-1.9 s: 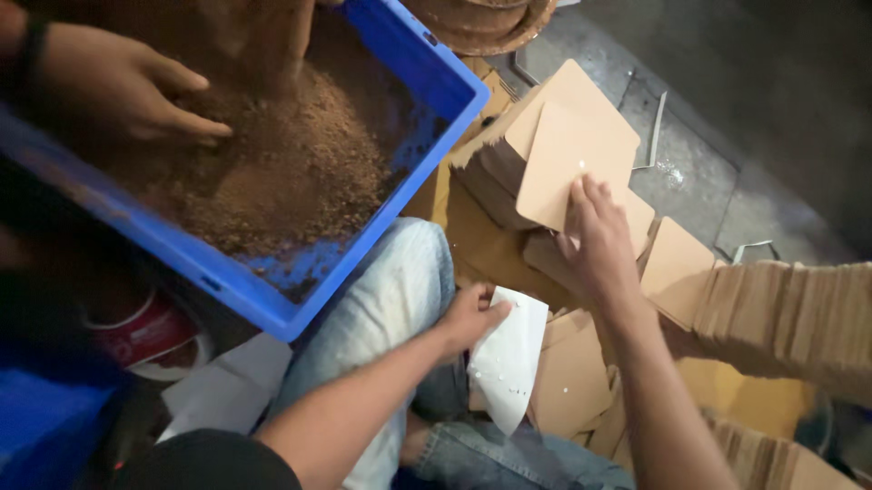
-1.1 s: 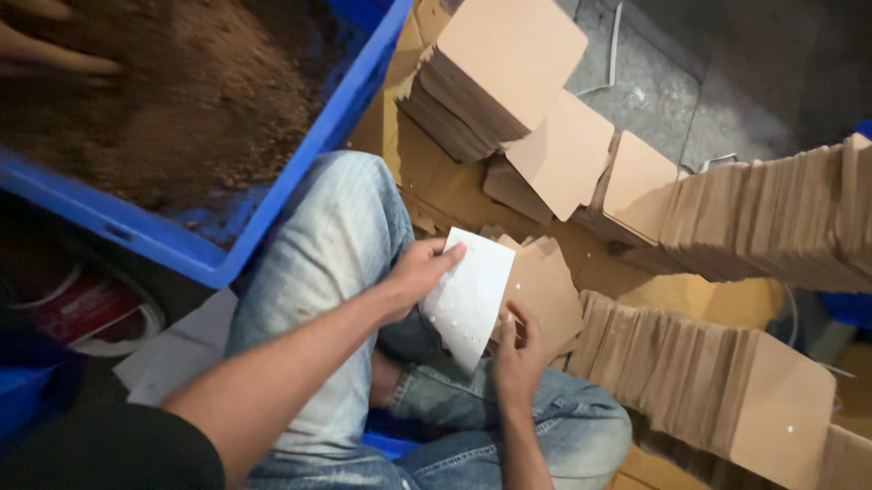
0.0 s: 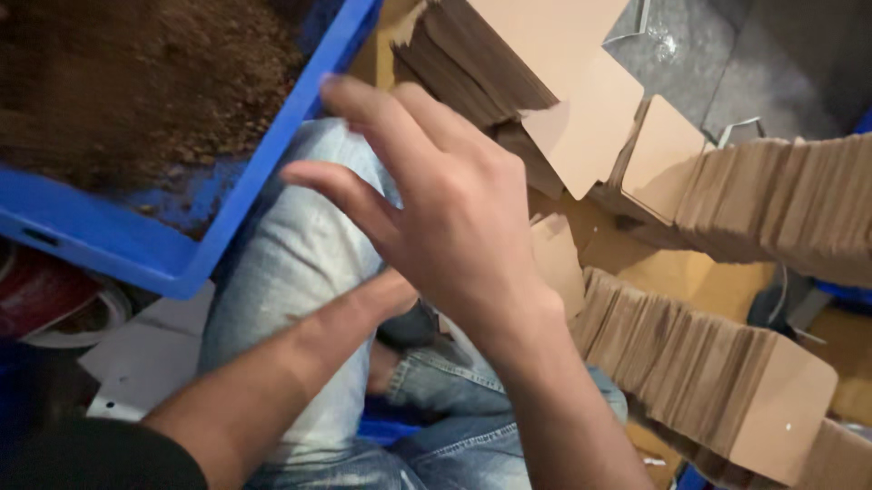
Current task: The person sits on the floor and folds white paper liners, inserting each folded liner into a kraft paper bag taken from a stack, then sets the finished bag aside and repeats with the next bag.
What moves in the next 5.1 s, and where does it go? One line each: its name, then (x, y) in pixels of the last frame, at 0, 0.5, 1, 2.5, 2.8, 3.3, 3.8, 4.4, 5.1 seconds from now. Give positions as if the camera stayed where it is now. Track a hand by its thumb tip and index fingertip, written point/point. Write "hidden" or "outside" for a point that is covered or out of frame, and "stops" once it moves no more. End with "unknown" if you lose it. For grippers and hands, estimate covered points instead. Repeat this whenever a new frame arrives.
white sticker sheet: (463, 343) (479, 265) (477, 269) (491, 254) (493, 258) (483, 244) (474, 258) (489, 258) (485, 256)
brown kraft card: (548, 24) (548, 24) (548, 24) (548, 24) (529, 36) (528, 267) (528, 267) (528, 267) hidden
brown kraft card: hidden hidden hidden hidden hidden (546, 47) (546, 47) (546, 47) (544, 272)
left hand: (468, 236)/(493, 217) (465, 220)/(479, 230) (488, 241)/(489, 239) (486, 225)/(490, 222) (489, 226)/(493, 228) (478, 224)/(483, 226) (486, 233)/(489, 232) (489, 224)/(494, 219) (482, 218)/(485, 219)
right hand: (325, 181)/(379, 141) (524, 256)/(527, 248) (495, 241)/(501, 234) outside (535, 133)/(542, 65) (536, 305)/(535, 291) (500, 233)/(503, 229) outside (507, 294)/(544, 261)

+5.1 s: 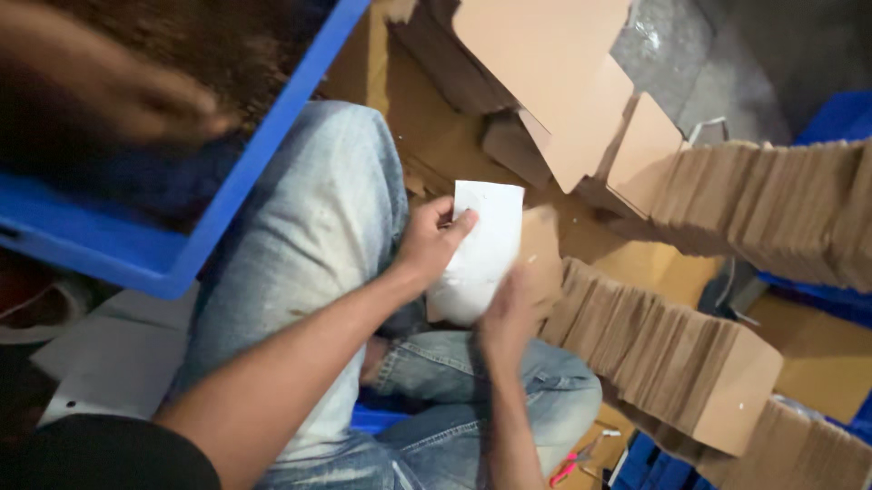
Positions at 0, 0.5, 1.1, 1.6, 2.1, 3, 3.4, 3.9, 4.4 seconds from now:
brown kraft card: (541, 44) (541, 44) (541, 44) (550, 35) (517, 269) stops
brown kraft card: hidden hidden hidden hidden (539, 25) (539, 25) (539, 25) (539, 25) outside
right hand: (498, 286)/(536, 255) (488, 239)/(495, 234) (617, 49)/(616, 57) (532, 133)/(551, 57) (515, 309)/(519, 270) (502, 220)/(501, 214) (496, 222)/(503, 220) outside (530, 34)/outside

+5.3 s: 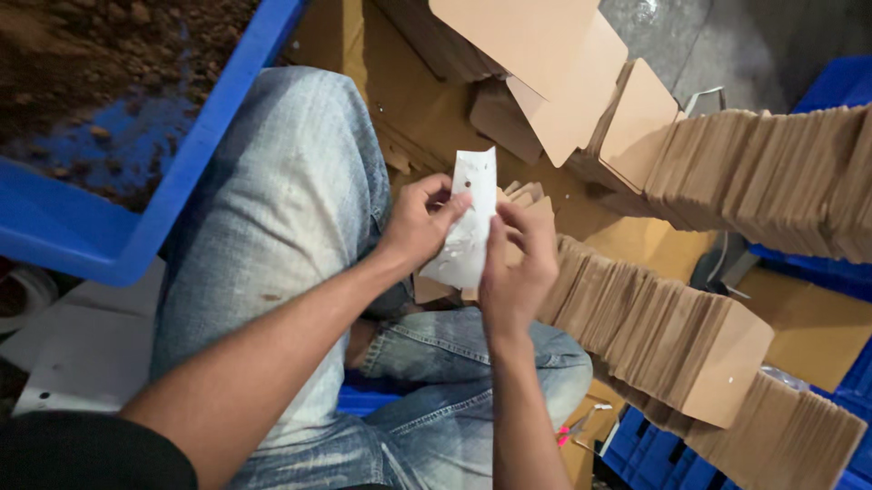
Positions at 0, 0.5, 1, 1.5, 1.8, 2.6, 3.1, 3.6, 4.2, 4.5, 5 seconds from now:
white sticker sheet: (467, 222) (468, 223) (470, 222) (476, 213) (468, 198) (468, 238) (460, 233) (460, 227) (470, 219) stops
brown kraft card: (520, 24) (520, 24) (520, 24) (633, 96) (512, 242) (506, 198) stops
brown kraft card: hidden hidden hidden outside outside outside outside outside outside outside (641, 117)
left hand: (469, 197)/(465, 202) (477, 210)/(474, 205) (470, 196)/(470, 200) (459, 183)/(459, 187) (463, 188)/(461, 192) (470, 203)/(474, 194) (471, 204)/(470, 184) (472, 203)/(473, 191) (466, 202)/(461, 193) (470, 200)/(470, 186) (462, 197)/(462, 180)
right hand: (500, 222)/(505, 210) (492, 204)/(495, 199) outside (604, 183)/(618, 161) (506, 264)/(519, 239) (505, 212)/(510, 202) (480, 206)/(484, 199) (482, 204)/(485, 196) outside (516, 49)/outside (655, 186)/(667, 186)

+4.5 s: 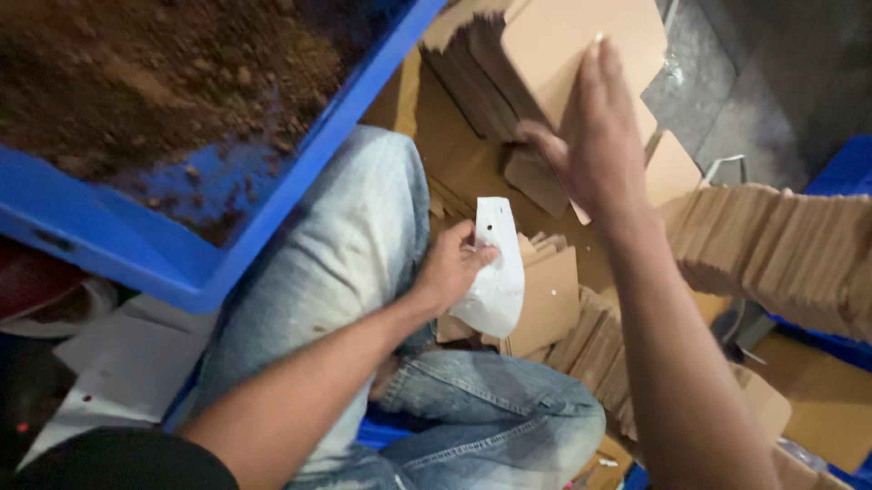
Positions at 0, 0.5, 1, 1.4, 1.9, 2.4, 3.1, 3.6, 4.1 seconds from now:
brown kraft card: (579, 52) (678, 215) (611, 104) (551, 301) (551, 301) (551, 301) (551, 301) hidden hidden
brown kraft card: hidden (573, 88) (573, 88) (573, 88) (573, 88) (573, 88) (673, 267) (557, 291) (557, 291)
right hand: (557, 122)/(598, 53) (682, 261)/(693, 263) (590, 166)/(618, 146) (520, 336)/(537, 306) (508, 259)/(511, 255) (657, 99)/(647, 107) (619, 318)/(645, 302) (530, 280)/(535, 269) (511, 254)/(515, 251)

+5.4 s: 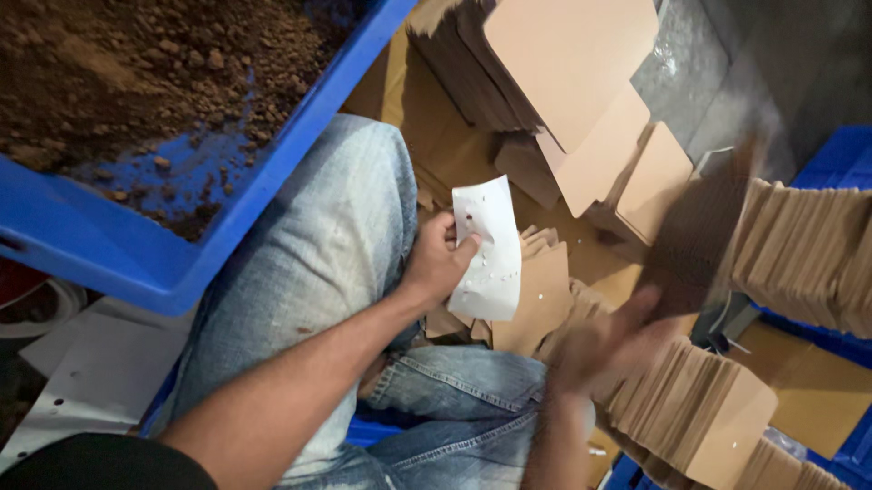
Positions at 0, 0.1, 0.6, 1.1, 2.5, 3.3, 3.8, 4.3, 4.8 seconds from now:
white sticker sheet: (488, 249) (487, 252) (485, 262) (480, 262) (476, 270) stops
brown kraft card: (570, 57) (570, 57) (570, 57) (570, 57) (543, 286) stops
brown kraft card: hidden hidden hidden hidden (564, 79) (564, 79) (564, 79) (563, 103) (656, 285)
left hand: (480, 237)/(479, 222) (478, 238)/(479, 219) (483, 250)/(491, 235) (493, 253)/(495, 245) (478, 240)/(476, 235) (482, 243)/(482, 229) (477, 242)/(469, 237) (478, 244)/(476, 237) (479, 240)/(478, 228)
right hand: (638, 290)/(636, 283) (568, 312)/(595, 298) (514, 265)/(520, 253) (510, 251)/(510, 248) (499, 313)/(521, 285) (504, 243)/(507, 235) (635, 30)/(635, 40) (510, 187)/(568, 109) (603, 326)/(646, 324)

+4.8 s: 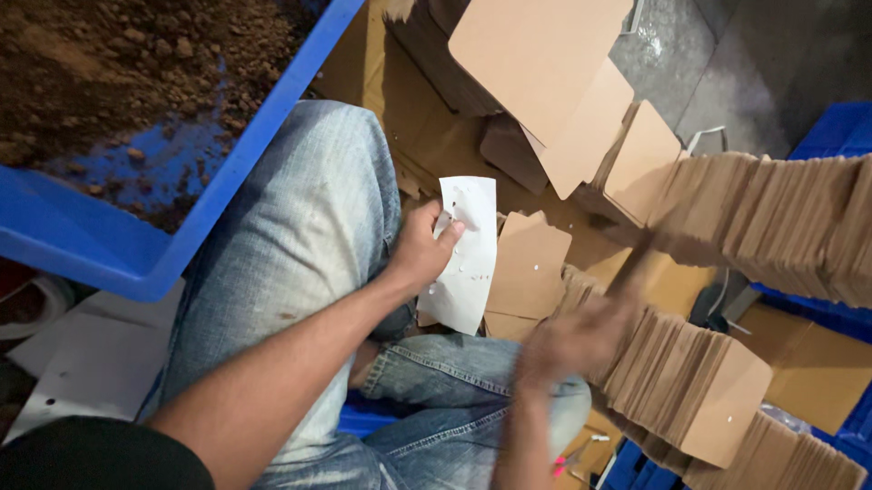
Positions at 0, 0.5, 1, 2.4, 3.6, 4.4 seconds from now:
brown kraft card: (640, 259) (536, 266) (536, 266) (536, 266) hidden hidden
brown kraft card: (538, 52) (538, 52) (538, 52) (605, 34) (541, 258) (541, 258)
right hand: (590, 303)/(634, 300) (483, 243)/(489, 238) (484, 238)/(490, 234) (645, 102)/(652, 66) (490, 245)/(495, 240) (498, 235)/(496, 230)

